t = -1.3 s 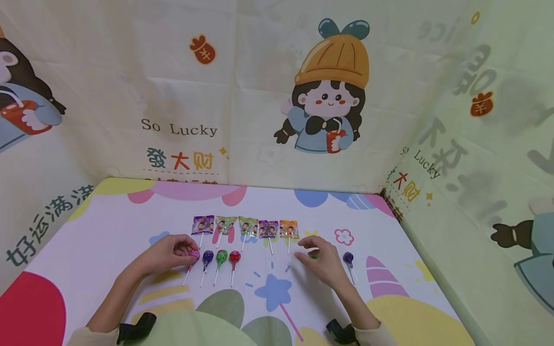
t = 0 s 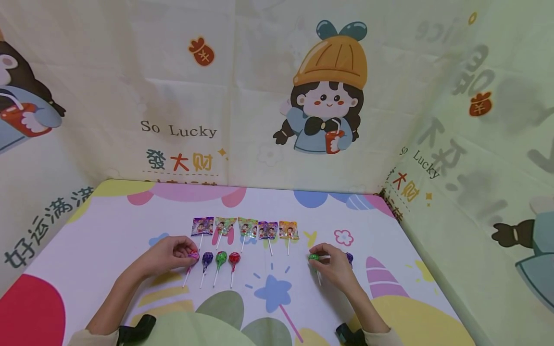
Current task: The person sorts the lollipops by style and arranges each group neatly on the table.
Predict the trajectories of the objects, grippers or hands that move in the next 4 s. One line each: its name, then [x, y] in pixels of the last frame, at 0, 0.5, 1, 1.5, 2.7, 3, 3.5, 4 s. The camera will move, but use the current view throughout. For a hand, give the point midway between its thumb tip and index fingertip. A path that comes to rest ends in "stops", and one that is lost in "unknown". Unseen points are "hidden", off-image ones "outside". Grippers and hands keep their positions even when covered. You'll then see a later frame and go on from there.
round green lollipop: [314, 260] [313, 258] [305, 254] [289, 250] [256, 253] [252, 256] [248, 259] [248, 260]
right hand: [310, 260] [309, 258] [301, 254] [285, 250] [250, 253] [245, 255] [242, 258] [241, 260]

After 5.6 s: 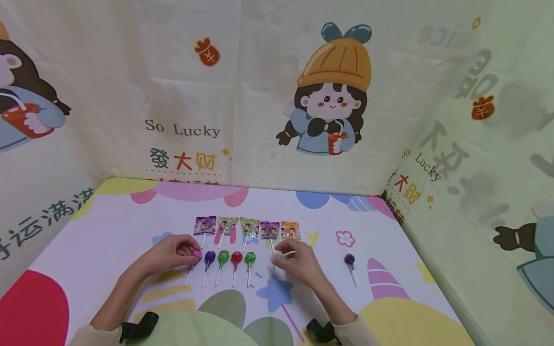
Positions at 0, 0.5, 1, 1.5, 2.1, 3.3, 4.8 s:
right hand: [273, 257] [284, 257] [293, 256] [305, 256] [320, 254] [349, 253] [343, 253]

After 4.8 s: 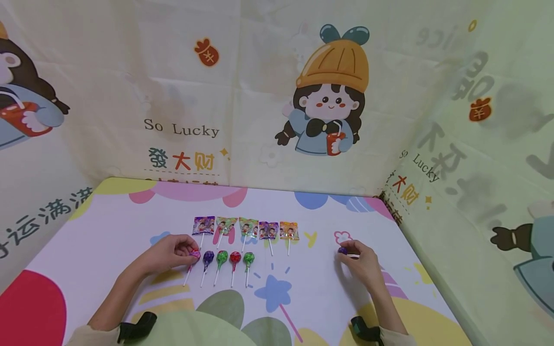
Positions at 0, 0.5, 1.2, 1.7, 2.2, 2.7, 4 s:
round dark purple lollipop: [343, 253] [334, 250] [319, 248] [308, 248] [299, 249] [283, 250] [263, 258]
right hand: [341, 253] [332, 249] [317, 248] [304, 248] [295, 247] [279, 250] [258, 259]

